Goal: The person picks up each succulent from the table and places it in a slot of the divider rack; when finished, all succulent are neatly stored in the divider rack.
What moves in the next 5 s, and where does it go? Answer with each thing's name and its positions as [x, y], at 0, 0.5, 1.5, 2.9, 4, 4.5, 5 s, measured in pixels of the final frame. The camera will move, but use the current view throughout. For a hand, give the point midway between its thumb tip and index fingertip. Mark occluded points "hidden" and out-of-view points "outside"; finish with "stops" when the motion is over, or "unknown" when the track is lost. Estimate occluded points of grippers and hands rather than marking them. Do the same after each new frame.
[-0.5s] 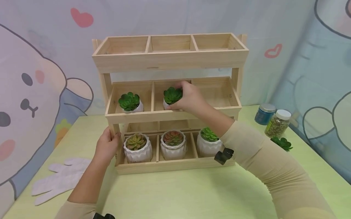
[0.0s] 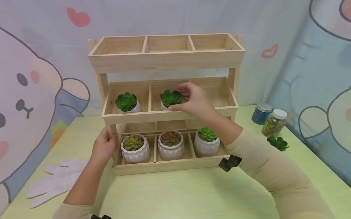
green succulent in small white pot: [277, 145] [277, 145] [277, 145] [275, 147] [243, 126] [221, 94] [211, 92]
right hand: [172, 99] [201, 111] [263, 126] [268, 144] [239, 126] [217, 96] [207, 93]

